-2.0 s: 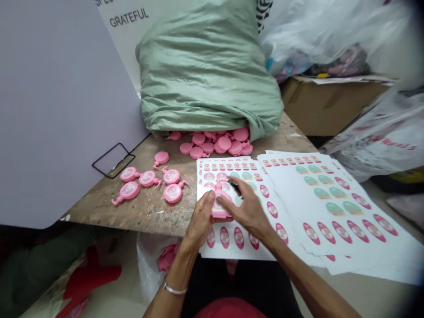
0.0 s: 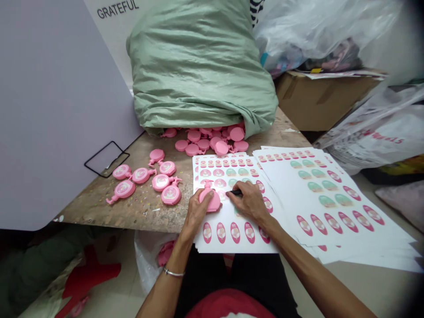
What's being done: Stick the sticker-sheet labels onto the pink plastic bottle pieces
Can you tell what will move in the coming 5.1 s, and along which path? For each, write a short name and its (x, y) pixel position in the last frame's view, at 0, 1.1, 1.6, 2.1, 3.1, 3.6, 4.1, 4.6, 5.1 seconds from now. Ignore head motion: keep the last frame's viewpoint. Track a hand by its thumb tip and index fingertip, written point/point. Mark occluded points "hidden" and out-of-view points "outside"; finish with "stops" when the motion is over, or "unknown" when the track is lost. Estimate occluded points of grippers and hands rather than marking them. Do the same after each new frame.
black tweezers: (235, 193) (233, 193) (233, 193) (228, 175) (234, 185) (219, 190) (219, 193) (228, 184) (221, 195)
pink plastic bottle piece: hidden (213, 199) (214, 199) (205, 200) (143, 188) stops
pink plastic bottle piece: (222, 148) (222, 148) (222, 148) (222, 148) (198, 196) (198, 203) (200, 204) (198, 203) (203, 202)
right hand: (228, 192)/(235, 194) (221, 194)/(219, 192) (222, 194)/(220, 192) (217, 181)/(223, 167) (227, 192)/(225, 179) (218, 190)/(219, 193) (213, 193)/(218, 194) (218, 183)/(220, 187) (209, 196)/(207, 193)

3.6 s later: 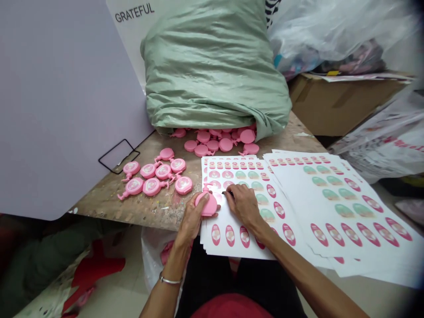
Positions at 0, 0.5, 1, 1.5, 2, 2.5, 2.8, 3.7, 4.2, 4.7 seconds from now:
black tweezers: (229, 192) (228, 195) (239, 186) (233, 197) (233, 197) (233, 197) (233, 197) (243, 191) (201, 173) (213, 153)
pink plastic bottle piece: (207, 204) (208, 205) (207, 203) (212, 203) (212, 203) (212, 202) (212, 202) (215, 216) (166, 198) (166, 199)
pink plastic bottle piece: (201, 150) (201, 150) (201, 150) (201, 150) (201, 150) (201, 150) (201, 150) (201, 150) (201, 150) (214, 156)
left hand: (210, 194)/(211, 193) (209, 195)/(212, 193) (206, 193)/(210, 192) (200, 189)/(215, 190) (197, 189)/(213, 188) (196, 189)/(212, 188) (196, 188)/(212, 188) (219, 209)/(217, 203) (163, 188)/(159, 187) unknown
right hand: (227, 192)/(228, 195) (222, 195)/(228, 196) (229, 185)/(231, 189) (221, 198)/(218, 195) (220, 196)/(217, 195) (219, 196)/(217, 194) (220, 195)/(217, 194) (233, 196)/(236, 184) (194, 174)/(195, 179) (213, 153)/(212, 154)

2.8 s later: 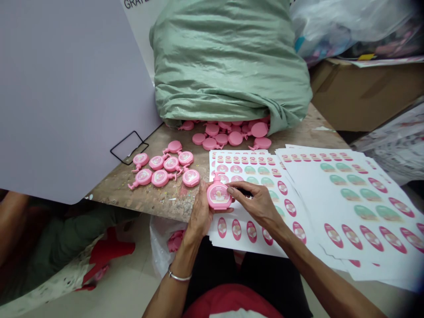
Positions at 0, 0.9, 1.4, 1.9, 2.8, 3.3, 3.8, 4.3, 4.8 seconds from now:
black tweezers: (242, 191) (253, 186) (209, 166) (222, 146) (246, 191) (237, 180) (235, 182) (232, 180) (232, 181)
pink plastic bottle piece: (219, 195) (223, 209) (174, 189) stops
pink plastic bottle piece: (209, 143) (209, 143) (209, 143) (222, 149) (209, 207) (212, 189) (213, 188) (213, 188) (212, 198)
left hand: (203, 180)/(220, 181) (227, 203)/(225, 196) (171, 179)/(167, 178) unknown
right hand: (228, 189)/(226, 188) (241, 190)/(245, 178) (202, 166)/(203, 172) (221, 147)/(221, 147) (242, 194)/(242, 185) (233, 180)/(234, 182) (231, 181)/(233, 184) (226, 180)/(232, 182) (225, 181)/(231, 182)

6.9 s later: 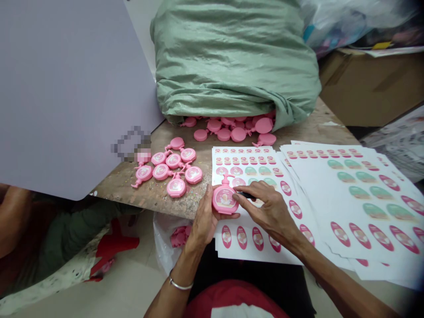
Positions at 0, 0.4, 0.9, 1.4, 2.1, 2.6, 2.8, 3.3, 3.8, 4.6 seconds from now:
black tweezers: (246, 194) (244, 194) (237, 172) (256, 142) (252, 176) (255, 180) (255, 181) (267, 176) (253, 186) (253, 185)
pink plastic bottle piece: (225, 199) (226, 200) (212, 197) (167, 162) (171, 161) stops
pink plastic bottle piece: (266, 140) (266, 140) (266, 140) (262, 138) (217, 195) (229, 190) (229, 191) (228, 189) stops
left hand: (212, 186)/(226, 185) (227, 192)/(230, 189) (204, 183)/(208, 184) (177, 171)/(172, 164) (223, 187)/(220, 183) (234, 183)/(231, 180) (234, 184)/(231, 180) (229, 180)/(230, 179) (216, 175)/(226, 173) (215, 174)/(228, 171)
right hand: (236, 195)/(234, 191) (234, 195)/(239, 187) (226, 179)/(236, 163) (260, 141)/(257, 142) (252, 173)/(252, 175) (253, 179)/(253, 183) (250, 181)/(253, 183) (253, 174)/(255, 178) (239, 183)/(235, 182) (239, 183)/(236, 182)

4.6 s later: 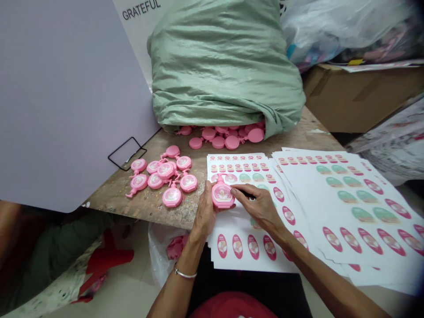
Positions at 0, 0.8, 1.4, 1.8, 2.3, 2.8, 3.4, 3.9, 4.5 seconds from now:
black tweezers: (245, 193) (237, 185) (229, 171) (242, 175) stops
pink plastic bottle piece: (189, 183) (189, 183) (189, 183) (189, 183) (182, 196) (174, 230) hidden hidden hidden
pink plastic bottle piece: (156, 180) (156, 180) (156, 180) (156, 180) (156, 180) (156, 180) (156, 180) (148, 206) hidden
pink plastic bottle piece: (166, 170) (166, 170) (166, 170) (166, 170) (166, 170) (166, 170) (166, 170) (159, 191) (159, 248)
pink plastic bottle piece: (223, 195) (179, 217) (157, 253) hidden hidden hidden hidden hidden hidden
pink plastic bottle piece: (138, 165) (138, 165) (138, 165) (138, 165) (146, 184) (160, 245) hidden hidden hidden
pink plastic bottle piece: (139, 182) (139, 182) (139, 182) (139, 182) (149, 200) hidden hidden hidden hidden
pink plastic bottle piece: (184, 163) (184, 163) (184, 163) (184, 163) (184, 163) (184, 163) (184, 161) (172, 181) hidden
left hand: (209, 182)/(221, 179) (194, 210)/(192, 203) (169, 257)/(172, 249) (119, 169)/(124, 166) (131, 177)/(145, 178) (141, 249)/(152, 237) (148, 153)/(155, 154) (144, 171)/(157, 174) (148, 245)/(156, 239)
right hand: (232, 191)/(229, 190) (224, 188)/(227, 181) (227, 171)/(229, 170) (192, 183)/(194, 161) (165, 208)/(167, 190) (168, 246)/(154, 239) (177, 160)/(177, 148) (160, 189)/(162, 176) (156, 245)/(139, 235)

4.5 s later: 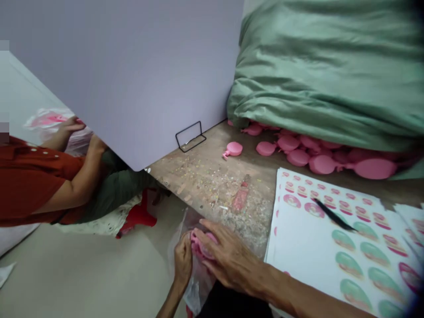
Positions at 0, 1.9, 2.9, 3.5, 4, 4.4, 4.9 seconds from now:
black tweezers: (334, 216) (334, 216) (334, 216) (412, 253) (373, 250) (343, 207) (341, 210)
pink plastic bottle piece: hidden hidden (305, 167) (303, 172) (299, 224) (309, 209) (316, 206)
green cloth sack: (328, 79) hidden outside stops

